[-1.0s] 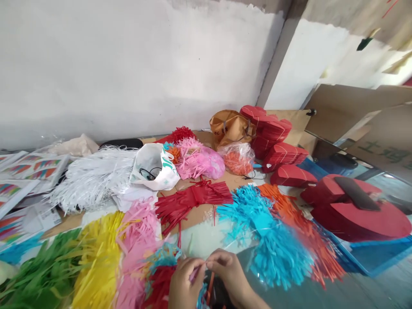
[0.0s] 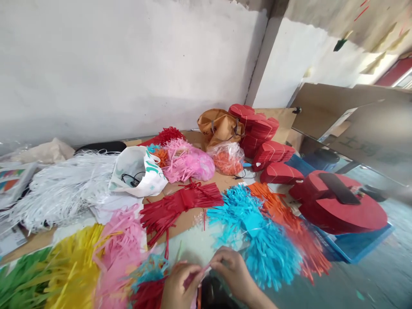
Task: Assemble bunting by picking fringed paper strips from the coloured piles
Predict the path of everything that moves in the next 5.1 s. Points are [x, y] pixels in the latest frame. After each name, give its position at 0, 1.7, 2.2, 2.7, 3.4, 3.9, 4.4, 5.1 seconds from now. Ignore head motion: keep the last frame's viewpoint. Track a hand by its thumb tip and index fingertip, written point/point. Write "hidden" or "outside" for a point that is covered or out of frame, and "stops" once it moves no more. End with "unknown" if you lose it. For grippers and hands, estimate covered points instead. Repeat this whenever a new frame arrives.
pink paper tassel: [196, 279] hidden hidden [192, 278] [195, 266] [171, 299] [157, 291] [157, 291]
yellow fringed paper strip: hidden hidden hidden hidden hidden hidden [67, 298] outside
thin white ribbon: [211, 275] [211, 275] [211, 275] [211, 282] [211, 296] hidden hidden hidden
blue paper tassel: [151, 269] [151, 269] [151, 269] [151, 269] [151, 269] [184, 305] [147, 273] [147, 273]
red paper tassel: [149, 294] [149, 294] [149, 294] [149, 294] [149, 294] outside outside outside
right hand: [208, 262]/[208, 269] [272, 211]/[269, 211] [263, 217]/[262, 222] [212, 250]/[212, 255] [189, 262]/[190, 256] unknown

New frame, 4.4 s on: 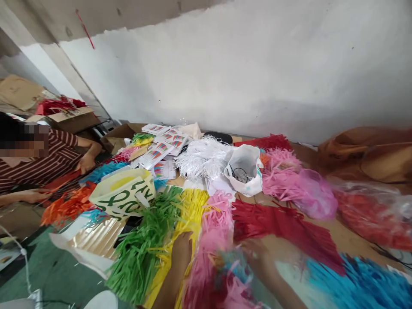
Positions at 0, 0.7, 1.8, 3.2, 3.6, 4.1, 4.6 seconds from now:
yellow fringed paper strip: [190, 225] [181, 227] [282, 267] [286, 271] stops
left hand: [190, 238]/[196, 233] [186, 231]/[182, 229] [273, 288]/[285, 285] [286, 280]/[282, 270] [269, 270]/[276, 275] [273, 262]/[270, 268] [280, 274]/[279, 269]
right hand: [237, 239]/[236, 241] [188, 219]/[189, 223] outside/[285, 286] [296, 286]/[295, 287] [302, 285]/[301, 286] [298, 275]/[304, 281] [298, 277]/[297, 279]

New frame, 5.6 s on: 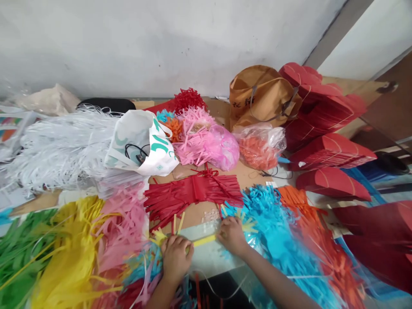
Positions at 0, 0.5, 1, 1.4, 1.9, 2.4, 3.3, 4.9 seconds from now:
yellow fringed paper strip: [204, 240] [204, 239] [205, 237] [204, 238] [204, 235] [176, 241] hidden hidden
left hand: [190, 243]/[190, 248] [198, 248]/[202, 245] [196, 242]/[200, 244] [194, 241]/[197, 244] [197, 242]/[205, 241] [197, 257]/[206, 255] unknown
right hand: [217, 233]/[220, 236] [214, 238]/[214, 240] [215, 233]/[214, 235] [213, 234]/[213, 235] [210, 235]/[209, 236] [204, 254]/[204, 255] [220, 257]/[215, 255] unknown

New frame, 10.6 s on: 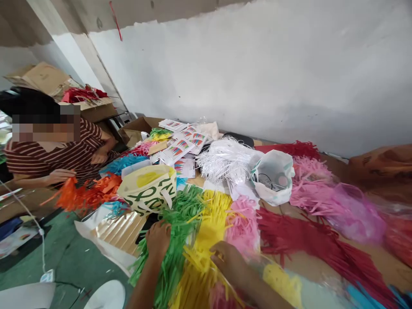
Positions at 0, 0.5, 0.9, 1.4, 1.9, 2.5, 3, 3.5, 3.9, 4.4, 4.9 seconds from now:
green fringed paper strip: [169, 236] [178, 223] [181, 222] [192, 231] [358, 287] [361, 304] [336, 308] outside outside outside [339, 306]
left hand: [169, 228]/[171, 226] [181, 237]/[182, 229] [189, 233]/[183, 224] [196, 195]/[193, 201] [341, 305]/outside outside outside outside [323, 301]/[313, 303] [326, 300]/[324, 300] outside
right hand: [214, 255]/[209, 252] [188, 222]/[190, 224] [190, 219]/[191, 220] [207, 232]/[204, 233] outside/[395, 303] outside/[374, 307] outside outside outside outside outside

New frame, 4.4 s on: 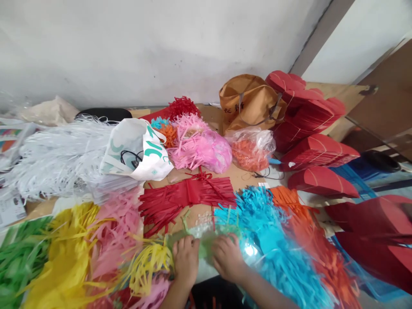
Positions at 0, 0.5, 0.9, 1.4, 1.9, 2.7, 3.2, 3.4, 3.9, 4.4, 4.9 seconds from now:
left hand: [195, 246]/[197, 244] [197, 254]/[202, 248] [195, 251]/[200, 253] [194, 250]/[196, 254] [194, 242]/[194, 248] [200, 248]/[200, 243] [194, 248]/[197, 250] [194, 250]/[196, 251] [194, 244]/[195, 249] [200, 248]/[204, 245] [194, 249]/[202, 248]
right hand: [214, 254]/[210, 246] [215, 252]/[206, 245] [215, 240]/[213, 240] [212, 243]/[212, 243] [210, 238]/[213, 238] [206, 243]/[205, 245] [211, 239]/[210, 242] [214, 239]/[214, 241] [214, 235]/[216, 239] [210, 241]/[210, 243] [211, 241]/[211, 244]

